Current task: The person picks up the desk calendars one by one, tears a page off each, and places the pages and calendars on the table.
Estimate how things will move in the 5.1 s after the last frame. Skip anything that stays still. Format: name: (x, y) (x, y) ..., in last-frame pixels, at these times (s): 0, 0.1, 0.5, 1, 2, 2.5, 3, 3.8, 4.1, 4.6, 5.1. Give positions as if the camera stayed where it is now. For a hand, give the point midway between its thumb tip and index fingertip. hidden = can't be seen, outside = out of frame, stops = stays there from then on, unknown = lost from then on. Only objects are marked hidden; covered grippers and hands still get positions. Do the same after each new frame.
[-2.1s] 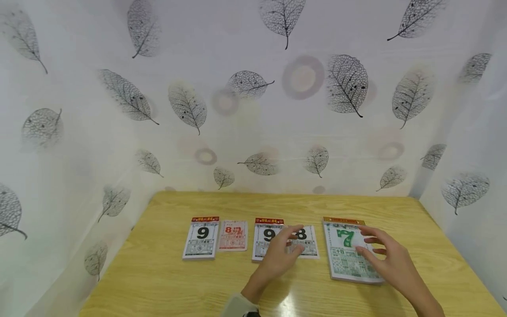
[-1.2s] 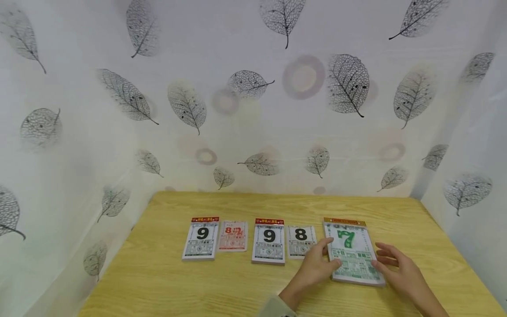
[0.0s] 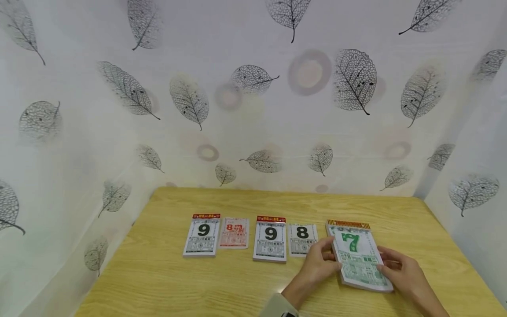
large green-print tear-off calendar: (358, 254) (358, 254) (358, 252) (354, 246) (332, 234) (315, 232) (306, 231) (299, 224) (295, 220) (297, 223) (300, 224)
calendar page with green 7: (358, 256) (358, 255) (358, 254) (354, 248) (332, 235) (315, 233) (306, 233) (299, 225) (295, 221) (297, 222) (300, 222)
left hand: (339, 253) (340, 254) (338, 253) (331, 248) (303, 218) (285, 213) (277, 213) (268, 208) (266, 206) (268, 207) (273, 210)
right hand: (379, 256) (378, 256) (376, 256) (374, 246) (352, 230) (336, 228) (328, 229) (297, 259) (299, 258) (304, 257) (309, 250)

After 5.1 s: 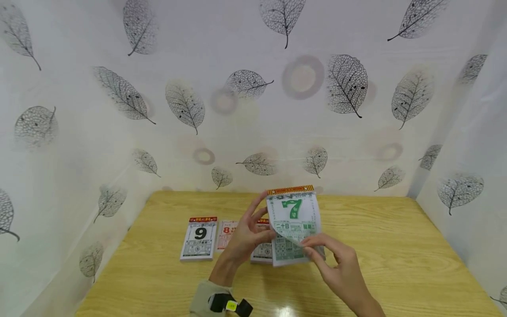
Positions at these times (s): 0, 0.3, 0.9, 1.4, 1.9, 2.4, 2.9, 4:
large green-print tear-off calendar: (295, 225) (295, 227) (298, 235) (298, 236) (297, 235) (299, 236) (301, 238) (300, 234)
calendar page with green 7: (296, 223) (298, 220) (309, 214) (312, 209) (317, 208) (320, 208) (323, 209) (338, 197)
left hand: (269, 211) (271, 213) (275, 215) (274, 215) (274, 215) (275, 216) (279, 218) (276, 215)
right hand: (305, 251) (313, 243) (331, 216) (327, 202) (333, 196) (338, 194) (340, 195) (364, 191)

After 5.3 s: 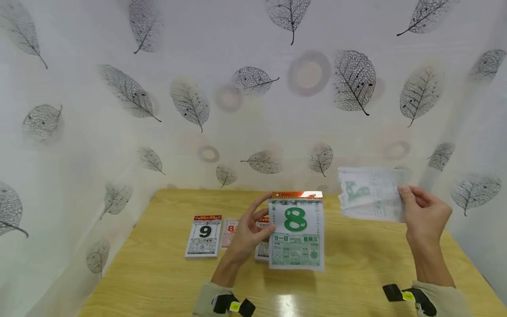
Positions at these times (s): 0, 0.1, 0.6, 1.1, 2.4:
large green-print tear-off calendar: (296, 231) (295, 229) (306, 231) (334, 233) (347, 245)
calendar page with green 7: (373, 194) (375, 195) (378, 201) (388, 211) (392, 246)
left hand: (271, 210) (271, 210) (283, 213) (313, 214) (326, 226)
right hand: (401, 186) (408, 187) (410, 198) (415, 216) (389, 273)

